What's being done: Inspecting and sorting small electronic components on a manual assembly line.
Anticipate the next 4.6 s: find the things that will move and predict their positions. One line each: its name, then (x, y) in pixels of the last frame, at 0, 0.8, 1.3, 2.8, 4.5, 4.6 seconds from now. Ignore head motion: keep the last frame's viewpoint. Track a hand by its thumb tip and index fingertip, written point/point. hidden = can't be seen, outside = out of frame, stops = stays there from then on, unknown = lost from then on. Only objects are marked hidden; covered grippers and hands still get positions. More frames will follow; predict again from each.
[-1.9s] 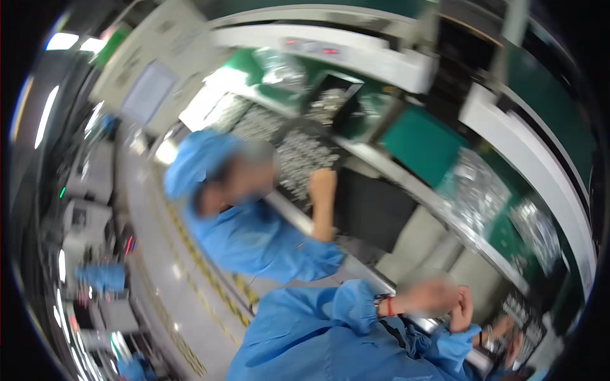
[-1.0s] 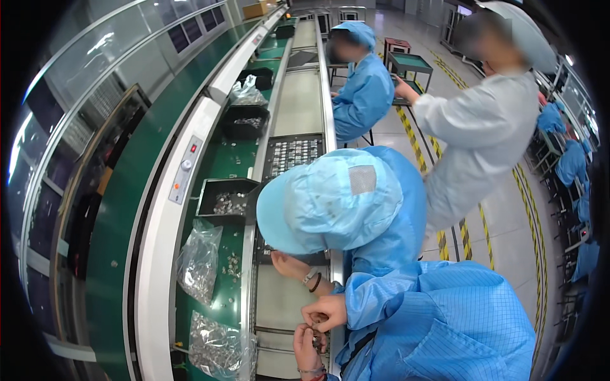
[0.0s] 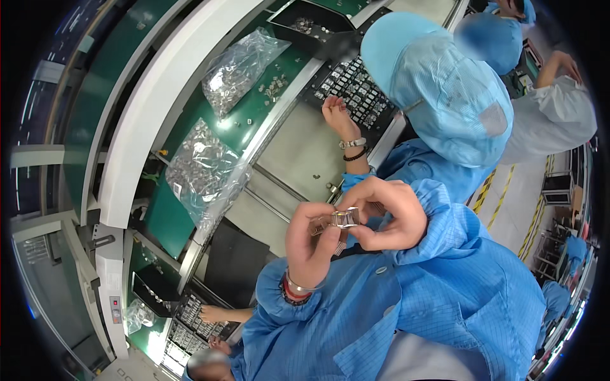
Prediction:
handful of small metal components: (329, 225) (336, 238) (342, 229) (327, 207) (296, 152) (295, 153)
left hand: (333, 223)/(330, 209) (347, 242)/(347, 229) (358, 232)/(351, 212) (315, 191)/(331, 188) (288, 132)/(302, 128) (288, 133)/(302, 129)
right hand: (354, 233)/(344, 206) (366, 250)/(358, 224) (371, 234)/(363, 211) (349, 218)/(338, 203) (295, 127)/(291, 119) (295, 129)/(291, 122)

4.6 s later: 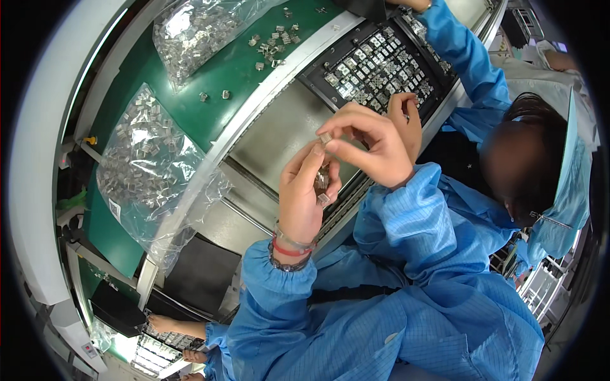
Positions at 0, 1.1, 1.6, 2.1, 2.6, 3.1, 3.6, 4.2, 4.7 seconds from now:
handful of small metal components: (321, 183) (300, 197) (298, 198) stops
small ribbed metal component: (325, 138) (351, 131) (360, 62) (344, 68) (338, 74) (336, 75) (333, 76) stops
left hand: (314, 146)/(334, 139) (295, 164)/(317, 162) (293, 167)/(314, 165) stops
right hand: (331, 146)/(325, 129) (363, 123)/(340, 114) (363, 60)/(351, 54) (346, 71)/(337, 60) (345, 77)/(336, 68) (344, 77)/(334, 69) (344, 79)/(332, 71) (339, 81)/(330, 74) (336, 84)/(328, 76)

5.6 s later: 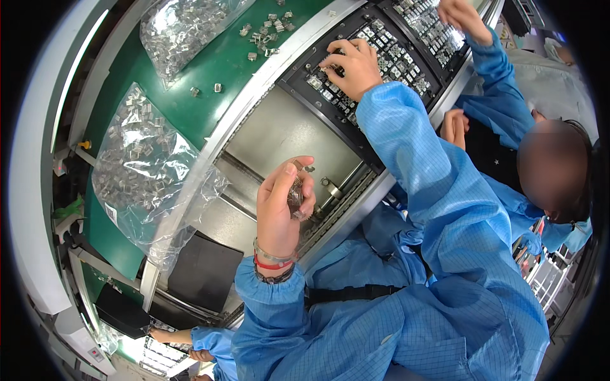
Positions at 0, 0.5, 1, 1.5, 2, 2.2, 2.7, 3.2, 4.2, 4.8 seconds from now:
handful of small metal components: (295, 195) (292, 195) (289, 200) (311, 189) (317, 178) (323, 174) (339, 163) (336, 176) (329, 184) (329, 181)
small ribbed metal component: hidden hidden hidden hidden hidden hidden hidden (375, 119) (379, 116) (355, 114)
left hand: (290, 163)/(311, 162) (284, 164)/(306, 160) (281, 168)/(304, 164) (307, 161)/(327, 163) (314, 155)/(335, 160) unknown
right hand: (330, 71)/(325, 65) (329, 73)/(327, 66) (334, 74)/(329, 70) (333, 75)/(326, 70) (333, 77)/(330, 72) (334, 81)/(325, 69) (351, 162)/(340, 134) (383, 118)/(372, 110) (375, 122)/(373, 108) (359, 121)/(359, 110)

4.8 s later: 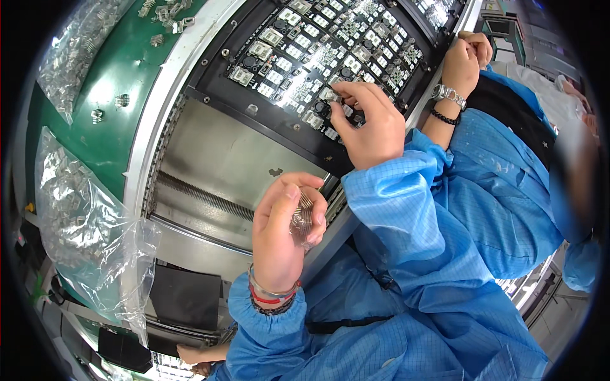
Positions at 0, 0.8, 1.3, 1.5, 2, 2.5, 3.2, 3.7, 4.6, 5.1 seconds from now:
handful of small metal components: (301, 217) (301, 221) (299, 222) (298, 223) (264, 259) (307, 270) (284, 317) (246, 330) (292, 289) (302, 302)
black tray of circuit boards: (326, 61) (326, 61) (326, 61) (326, 61) (326, 61) (326, 61) (326, 61) (326, 61) (314, 70) (313, 67)
right hand: (338, 106)/(339, 91) (337, 111)/(337, 96) (337, 114)/(338, 98) (333, 111)/(333, 98) (308, 117)/(304, 110) (276, 87)/(276, 91) (273, 87)/(274, 91) (267, 102)/(271, 106) (315, 166)/(307, 123) (313, 161)/(308, 119)

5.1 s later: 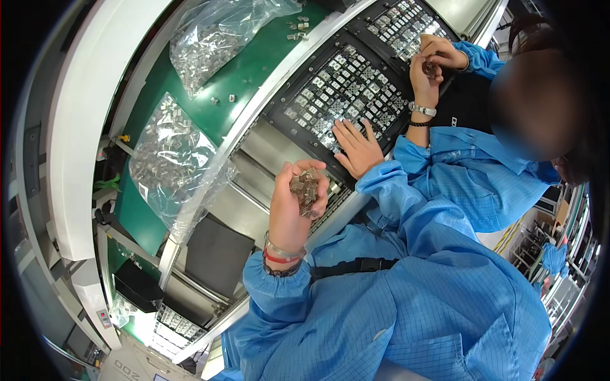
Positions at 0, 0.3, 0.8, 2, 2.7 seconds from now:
handful of small metal components: (305, 189) (310, 199) (315, 203) (305, 192) (303, 186)
black tray of circuit boards: (343, 98) (336, 111) stops
left hand: (286, 163)/(321, 166) (292, 171)/(331, 174) (298, 174)/(327, 184) (293, 168)/(329, 164) (293, 161)/(327, 159)
right hand: (338, 155)/(337, 128) (346, 143)/(342, 121) (344, 186)/(323, 179) (332, 80)/(326, 75) (327, 89)/(323, 79)

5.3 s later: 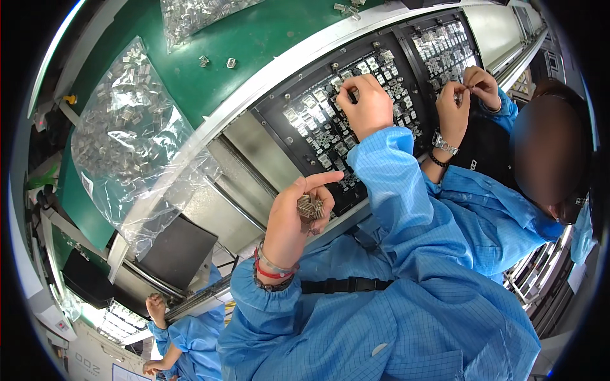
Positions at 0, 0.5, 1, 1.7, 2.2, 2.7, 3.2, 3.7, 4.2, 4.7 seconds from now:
handful of small metal components: (309, 208) (307, 208) (310, 206) (304, 164) (306, 171) (299, 169) (359, 215) (380, 253) (396, 285) (398, 284)
small ribbed metal component: (340, 88) (339, 89) (341, 87) (350, 136) (343, 153) (333, 132) (385, 93) (371, 132) hidden hidden
left hand: (301, 177)/(338, 177) (299, 175)/(337, 175) (303, 174)/(339, 173) (331, 143)/(336, 139) (332, 157)/(331, 153) (321, 157)/(323, 156) (376, 209)/(377, 210) (402, 251)/(394, 261) (403, 269)/(401, 276) (416, 285)/(417, 282)
right hand: (342, 93)/(346, 91) (340, 94)/(345, 91) (342, 93)/(346, 90) (359, 146)/(351, 121) (349, 168)/(339, 142) (340, 138)/(330, 121) (385, 96)/(384, 85) (375, 136)/(373, 127) (388, 133)/(388, 125) (380, 128)/(381, 118)

